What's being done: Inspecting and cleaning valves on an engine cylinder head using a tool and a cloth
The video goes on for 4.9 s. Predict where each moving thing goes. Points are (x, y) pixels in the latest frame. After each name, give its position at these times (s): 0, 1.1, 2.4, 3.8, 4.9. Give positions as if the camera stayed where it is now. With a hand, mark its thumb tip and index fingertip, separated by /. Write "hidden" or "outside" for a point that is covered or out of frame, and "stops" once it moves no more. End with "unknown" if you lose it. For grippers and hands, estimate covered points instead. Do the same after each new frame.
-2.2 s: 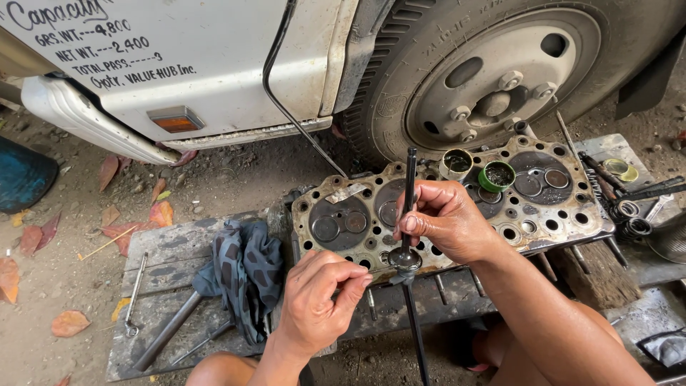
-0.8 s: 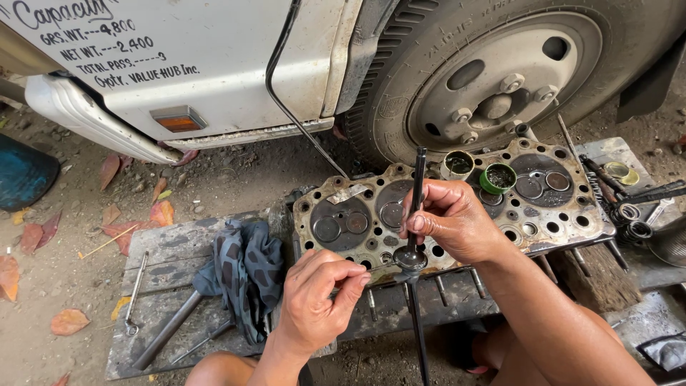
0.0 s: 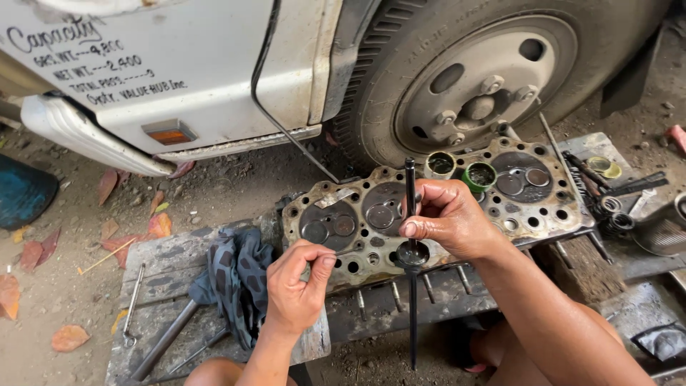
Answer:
black valve lapping stick: (413, 318) (504, 253) (380, 288) (399, 110) (438, 118)
metal engine valve: (412, 214) (543, 136) (437, 174) (410, 201) (419, 208)
grey rubber suction cup: (413, 267) (523, 196) (422, 202) (404, 185) (420, 196)
left hand: (335, 257)/(331, 258) (470, 160)/(461, 157) (428, 269)/(422, 255) (419, 121)/(407, 133) (444, 135)/(436, 145)
right hand: (403, 232)/(412, 221) (539, 132)/(546, 136) (444, 143)/(445, 159) (404, 197)/(414, 207) (435, 173)/(435, 175)

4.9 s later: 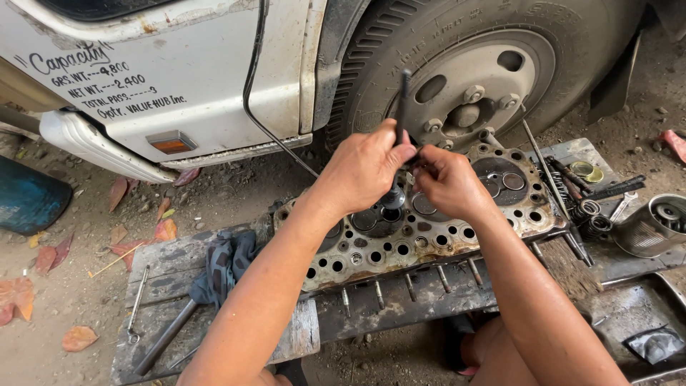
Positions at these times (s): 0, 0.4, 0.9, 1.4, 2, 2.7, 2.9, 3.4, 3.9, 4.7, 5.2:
black valve lapping stick: (401, 127) (411, 119) (426, 158) (425, 164) (423, 159) (421, 168) stops
blue-grey patterned cloth: (223, 268) (223, 268) (223, 268) (223, 268) (223, 268) (223, 268) (233, 273) (201, 256) (207, 257) (196, 289) (207, 243)
left hand: (407, 142)/(404, 151) (415, 136)/(407, 139) (416, 173)/(416, 172) (412, 174)/(417, 168) (410, 177)/(407, 177) (228, 262)/(205, 247) (244, 269)/(231, 260) (242, 269)/(187, 212) (205, 232)/(190, 226) (206, 237)/(210, 244) (213, 236)/(198, 224)
right hand: (414, 177)/(414, 180) (422, 164)/(418, 161) (424, 158)/(418, 153) (425, 163)/(422, 158) (429, 161)/(424, 151) (578, 178)/(568, 168) (502, 154)/(441, 130) (221, 214)/(220, 221) (229, 245)/(230, 224) (183, 294)/(183, 242) (243, 271)/(230, 246)

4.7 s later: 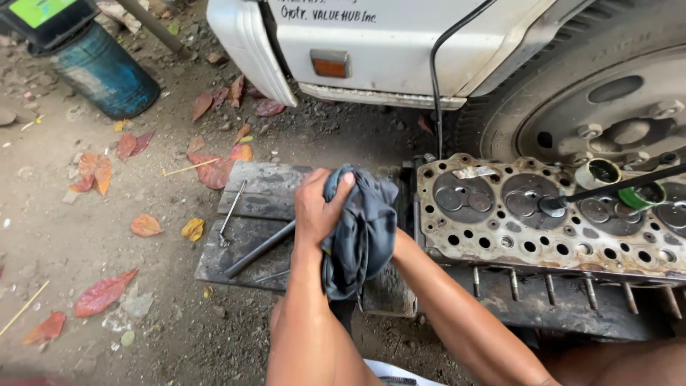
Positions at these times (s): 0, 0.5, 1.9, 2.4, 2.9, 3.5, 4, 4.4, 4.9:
black valve lapping stick: (624, 184) (624, 184) (624, 184) (624, 184) hidden hidden hidden (602, 154) (585, 163)
metal engine valve: (552, 208) (552, 208) (552, 208) (552, 208) hidden hidden hidden hidden (560, 221)
blue-grey patterned cloth: (359, 231) (354, 187) (322, 187) (372, 228) stops
grey rubber suction cup: (551, 205) (551, 205) (551, 205) (551, 205) hidden hidden hidden hidden (557, 219)
left hand: (354, 180)/(343, 188) (364, 182)/(343, 164) (325, 166)/(308, 163) (389, 188)/(380, 173) outside outside/(685, 58) outside outside (654, 107)/(640, 68)
right hand: (345, 232)/(332, 178) (355, 227)/(343, 197) (357, 241)/(346, 227) outside outside/(682, 91) outside/(649, 88) outside/(653, 78) outside/(638, 81) outside/(655, 68)

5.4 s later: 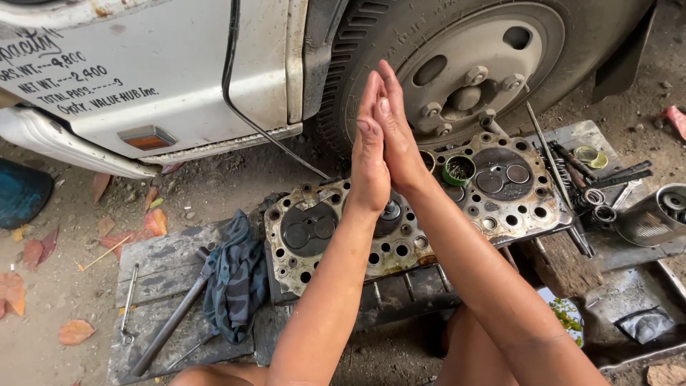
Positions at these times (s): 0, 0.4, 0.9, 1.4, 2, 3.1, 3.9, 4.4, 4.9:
black valve lapping stick: (386, 165) (387, 170) (388, 177) (382, 176) (383, 171) (371, 174) (364, 166) (364, 169) (391, 168)
left hand: (366, 128)/(378, 80) (389, 129)/(401, 84) (368, 131)/(375, 90) (383, 146)/(383, 149) (371, 140)/(369, 147) (345, 141)/(345, 152) (337, 139)/(329, 142) (332, 140)/(330, 146) (369, 139)/(371, 144)
right hand: (395, 93)/(386, 55) (401, 100)/(382, 68) (419, 102)/(389, 75) (413, 164)/(405, 159) (414, 229)/(399, 210) (417, 231)/(396, 209) (377, 264)/(376, 263) (377, 267)/(373, 263) (415, 189)/(417, 190)

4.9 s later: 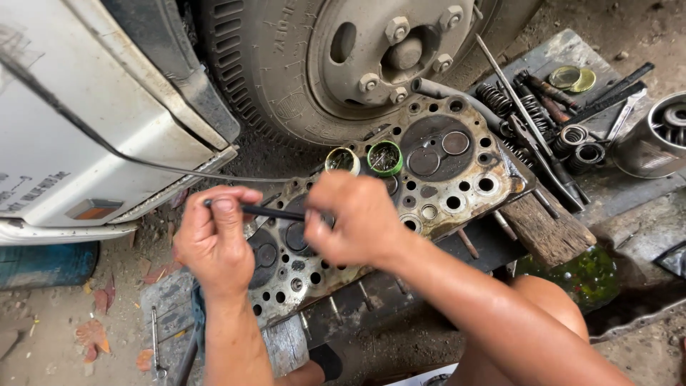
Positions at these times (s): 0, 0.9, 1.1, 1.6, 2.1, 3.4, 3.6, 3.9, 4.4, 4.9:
black valve lapping stick: (266, 211) hidden hidden hidden hidden (199, 274) (192, 267) (228, 242) (273, 262) (273, 266)
left hand: (221, 194)/(238, 191) (234, 184)/(234, 127) (241, 162)/(222, 111) (228, 187)/(234, 122) (241, 198)/(271, 189) (99, 284)/(116, 269) (90, 291)/(111, 278) (172, 279)/(184, 278) (270, 297)/(287, 287) (262, 308)/(283, 297)
right hand: (310, 220)/(316, 218) (248, 132)/(246, 92) (259, 131)/(254, 91) (260, 134)/(257, 88) (271, 146)/(267, 110) (283, 279)/(285, 276) (282, 245)/(288, 258) (303, 180)/(309, 208) (284, 236)/(288, 237) (283, 239)/(287, 228)

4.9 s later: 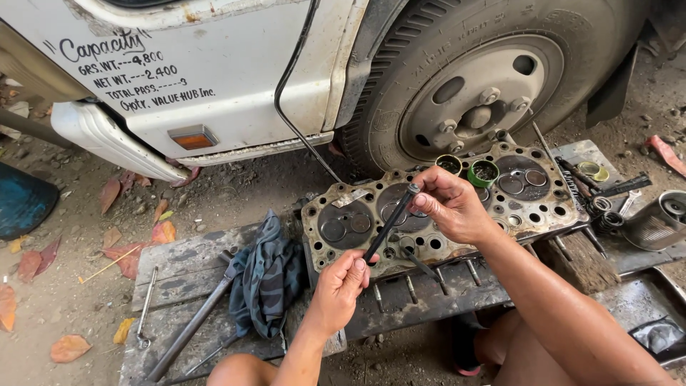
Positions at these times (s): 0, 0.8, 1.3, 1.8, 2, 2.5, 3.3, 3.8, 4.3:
black valve lapping stick: (388, 225) (390, 231) (378, 232) (370, 226) (368, 227) (368, 227) (369, 227) (367, 230) (354, 228)
left hand: (363, 262)/(379, 259) (370, 271)/(380, 269) (362, 267)/(376, 267) (351, 264)/(362, 265) (347, 263)/(361, 263) (347, 262)/(360, 262) (347, 263)/(357, 261) (346, 267)/(354, 265) (336, 262)/(343, 260)
right hand: (415, 201)/(415, 195) (417, 208)/(411, 199) (424, 193)/(423, 194) (423, 214)/(423, 208) (416, 214)/(424, 205) (418, 211)/(432, 207) (415, 211)/(435, 214) (413, 207)/(433, 214) (406, 203)/(429, 208)

